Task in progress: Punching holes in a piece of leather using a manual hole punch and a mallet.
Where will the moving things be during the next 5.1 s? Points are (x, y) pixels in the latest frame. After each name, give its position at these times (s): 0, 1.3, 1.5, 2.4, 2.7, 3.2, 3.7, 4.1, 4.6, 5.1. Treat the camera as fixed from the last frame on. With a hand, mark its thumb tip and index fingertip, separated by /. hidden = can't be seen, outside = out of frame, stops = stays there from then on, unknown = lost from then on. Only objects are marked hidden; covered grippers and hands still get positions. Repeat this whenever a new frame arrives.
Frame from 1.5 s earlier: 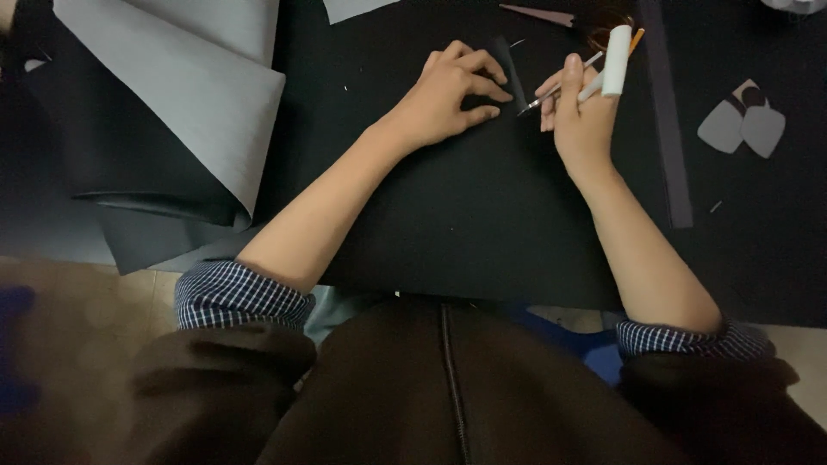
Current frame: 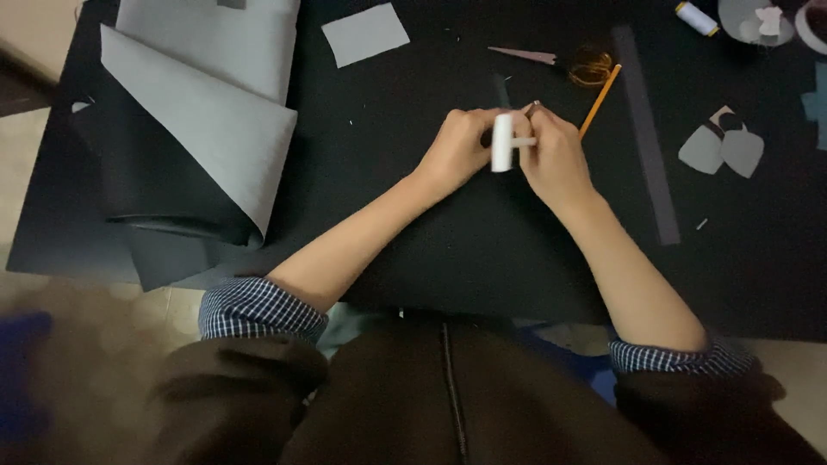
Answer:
white mallet: (512, 142) (546, 58) (535, 71) (549, 51) (541, 72) (535, 72) (534, 66) (523, 80) (588, 95) (535, 131)
metal hole punch: (529, 110) (489, 81) (490, 81) (489, 81) (489, 81) (487, 84) (488, 82) (488, 86) (498, 133) (510, 142)
small dark leather strip: (504, 101) (475, 73) (476, 74) (476, 73) (476, 72) (476, 74) (475, 72) (477, 76) (497, 101) (501, 106)
left hand: (512, 147)/(516, 123) (485, 112)/(485, 102) (485, 112)/(484, 98) (484, 111)/(483, 103) (486, 110)/(484, 103) (484, 113)/(482, 103) (486, 111)/(483, 104) (486, 112)/(481, 106) (511, 141)/(507, 134) (499, 148)/(509, 140)
right hand: (516, 115)/(518, 138) (563, 106)/(564, 103) (557, 114)/(557, 109) (581, 105)/(564, 105) (570, 112)/(558, 115) (566, 114)/(563, 107) (560, 111)/(556, 100) (547, 119)/(543, 104) (581, 96)/(575, 111) (514, 123)/(521, 136)

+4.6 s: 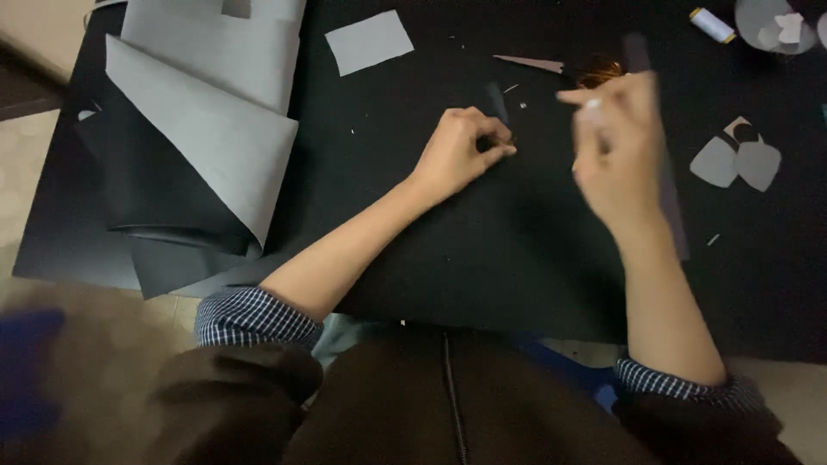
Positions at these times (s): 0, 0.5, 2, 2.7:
white mallet: (593, 108) (539, 143) (546, 135) (577, 127)
metal hole punch: (501, 143) (513, 153) (537, 137) (556, 132)
left hand: (515, 151)/(510, 144) (502, 158)/(512, 150) stops
right hand: (586, 109)/(579, 124) (517, 135)/(524, 148) (529, 128)/(526, 150) (556, 112)/(548, 133)

